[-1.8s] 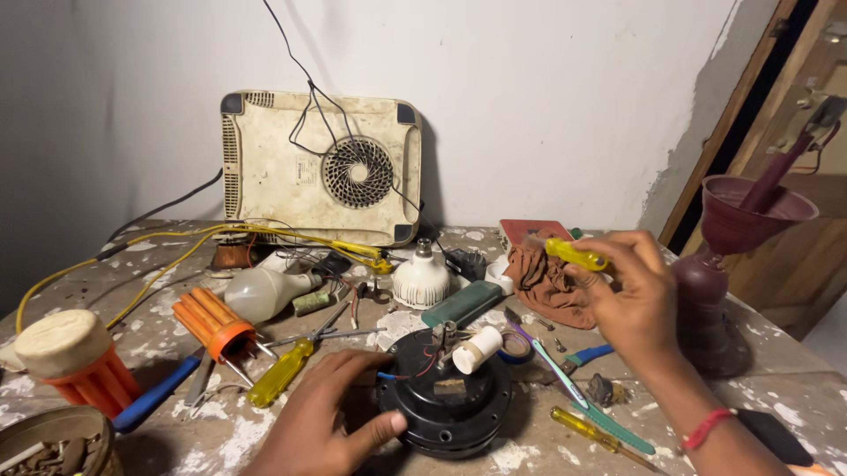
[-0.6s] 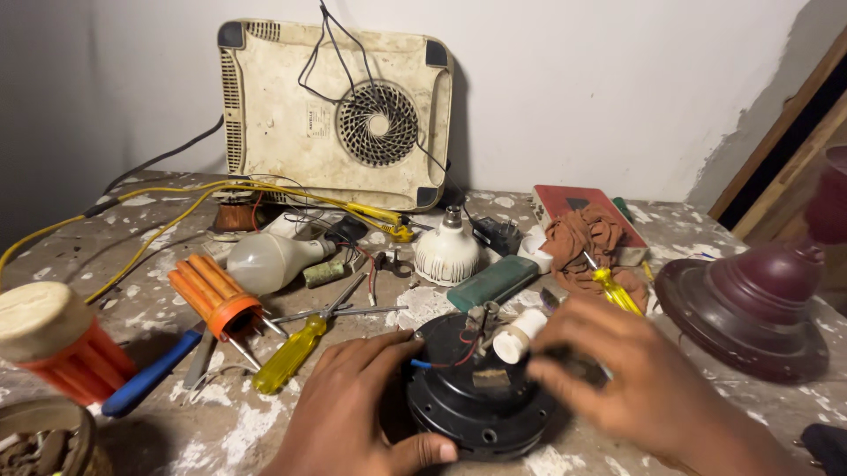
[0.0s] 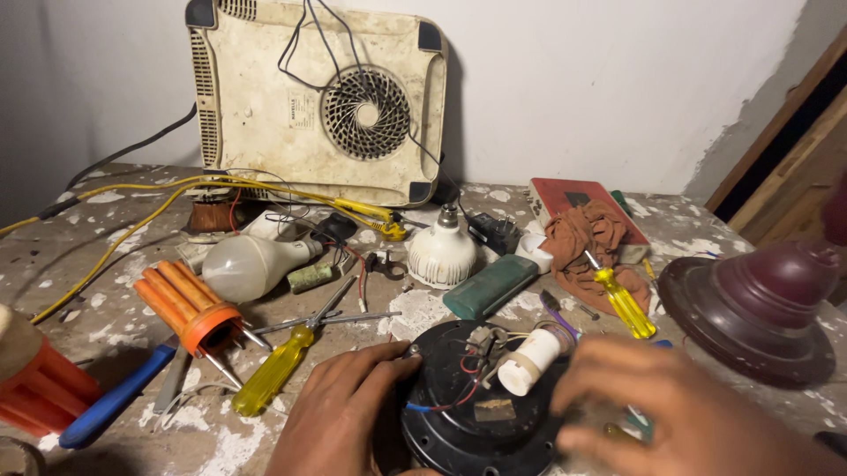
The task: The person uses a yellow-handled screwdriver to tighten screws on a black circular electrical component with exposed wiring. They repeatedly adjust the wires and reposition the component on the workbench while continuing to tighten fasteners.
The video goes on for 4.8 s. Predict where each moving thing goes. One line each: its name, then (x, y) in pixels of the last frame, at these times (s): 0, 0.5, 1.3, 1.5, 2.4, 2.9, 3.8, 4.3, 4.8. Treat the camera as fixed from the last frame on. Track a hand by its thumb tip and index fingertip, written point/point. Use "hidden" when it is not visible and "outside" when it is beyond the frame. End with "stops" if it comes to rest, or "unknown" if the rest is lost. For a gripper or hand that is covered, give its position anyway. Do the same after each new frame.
left hand: (437, 471)/(409, 352) outside/(406, 353) outside/(420, 337) outside/(430, 351) outside/(446, 394) outside/(434, 392) (451, 469)/(434, 371) outside/(440, 368) outside/(431, 360)
right hand: (565, 445)/(567, 418) (620, 341)/(619, 328) (587, 339)/(592, 328) (550, 342)/(571, 341) (516, 454)/(554, 396) (560, 413)/(583, 398) (585, 356)/(598, 341) outside outside/(556, 472)

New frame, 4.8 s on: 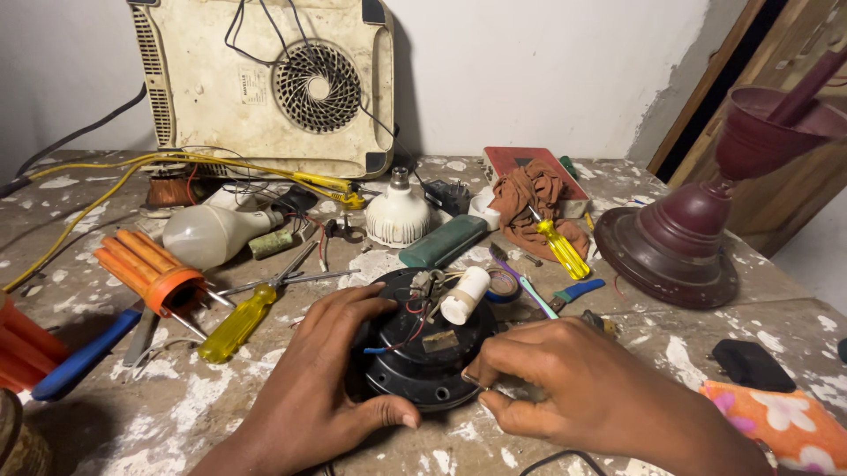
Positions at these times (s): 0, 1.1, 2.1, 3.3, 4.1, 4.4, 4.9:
small metal screw: (470, 378) (441, 387) hidden hidden (444, 386) stops
right hand: (493, 409)/(493, 382) (468, 403)/(452, 382) (447, 408)/(441, 389) (447, 394)/(453, 377) (456, 399)/(456, 381) (453, 400)/(455, 382) (451, 401)/(445, 382)

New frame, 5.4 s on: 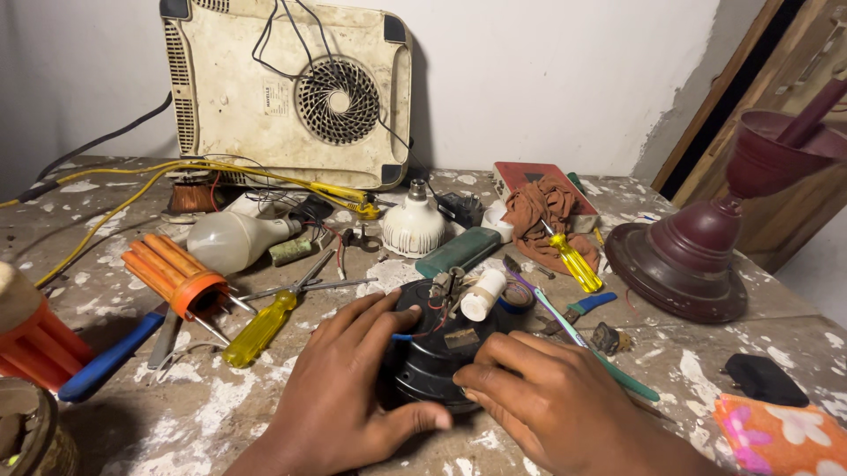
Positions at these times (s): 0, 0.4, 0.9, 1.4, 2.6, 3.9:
left hand: (453, 425)/(407, 311) (444, 403)/(403, 314) (441, 410)/(405, 323) (428, 407)/(408, 329) (434, 409)/(407, 326) (442, 402)/(402, 319)
right hand: (476, 405)/(469, 381) (487, 402)/(474, 379) (488, 414)/(473, 390) (485, 420)/(465, 406) (477, 405)/(486, 398) (480, 387)/(484, 374)

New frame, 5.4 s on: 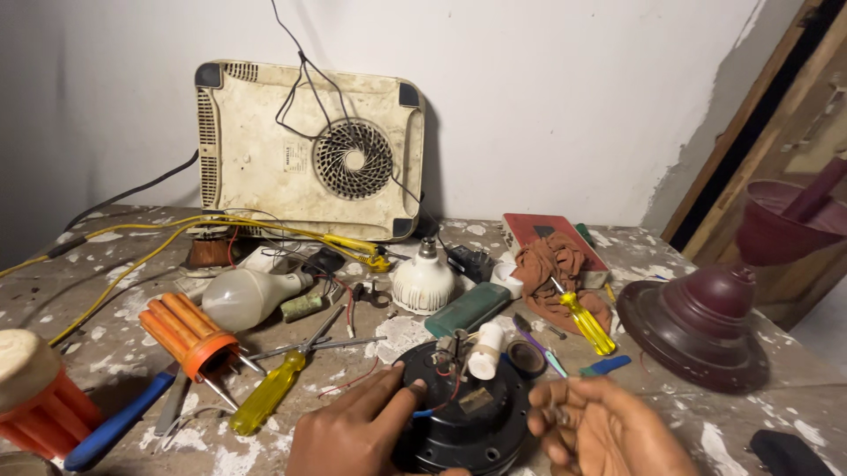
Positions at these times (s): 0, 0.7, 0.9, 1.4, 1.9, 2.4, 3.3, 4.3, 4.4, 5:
black round fan motor with capacitor and wires: (463, 407) (461, 410) (460, 410) (463, 411) (460, 412) (456, 415) (446, 405) (450, 413) stops
small metal screw: hidden hidden hidden hidden hidden (536, 445) (476, 442) (475, 463) (475, 464) hidden
left hand: (453, 458)/(416, 385) outside/(406, 398) outside/(412, 396) (426, 444)/(401, 405) (393, 425)/(396, 407) (424, 464)/(399, 403) (434, 475)/(405, 354) outside/(405, 363) stops
right hand: (577, 381)/(538, 403) (512, 466)/(527, 475) (513, 461)/(516, 471) (524, 472)/outside outside/(558, 468) (542, 455)/(529, 434) (476, 449)/(477, 425) outside/(485, 453) stops

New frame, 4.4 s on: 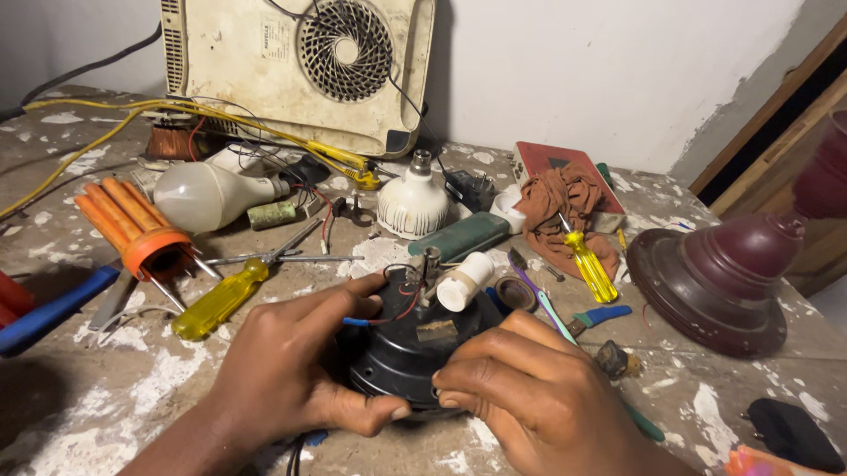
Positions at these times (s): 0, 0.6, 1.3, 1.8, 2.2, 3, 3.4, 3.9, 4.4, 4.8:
left hand: (400, 418)/(375, 284) (396, 418)/(373, 282) (394, 414)/(373, 283) (398, 412)/(377, 279) (401, 419)/(378, 288) (407, 426)/(374, 312) (399, 425)/(373, 324) (400, 452)/(385, 331) (410, 447)/(395, 339) (412, 445)/(398, 330)
right hand: (454, 408)/(449, 384) (453, 414)/(442, 386) (453, 418)/(446, 391) (454, 417)/(446, 390) (454, 418)/(450, 396) (466, 426)/(454, 396) (459, 428)/(451, 408) (460, 436)/(455, 410) (459, 424)/(453, 400) (456, 418)/(458, 400)

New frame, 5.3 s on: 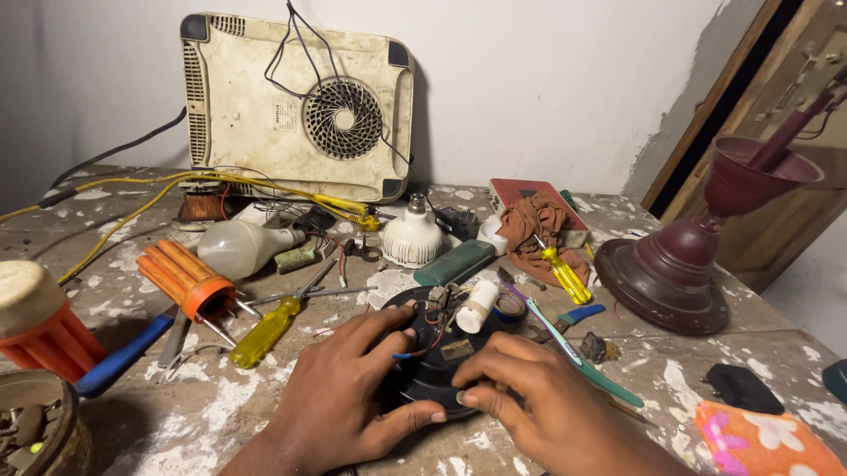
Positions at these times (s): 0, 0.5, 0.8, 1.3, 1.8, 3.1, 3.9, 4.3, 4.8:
left hand: (440, 420)/(410, 341) (438, 420)/(408, 343) (439, 421)/(408, 344) (439, 421)/(404, 346) (441, 420)/(406, 345) (440, 420)/(405, 344) (416, 386)/(398, 337) (406, 386)/(388, 296) (408, 381)/(388, 295)
right hand: (466, 403)/(472, 389) (472, 404)/(477, 390) (464, 409)/(480, 398) (461, 406)/(471, 395) (480, 402)/(475, 391) (458, 411)/(478, 397) (484, 382)/(485, 360) (476, 390)/(496, 324) (475, 388)/(496, 320)

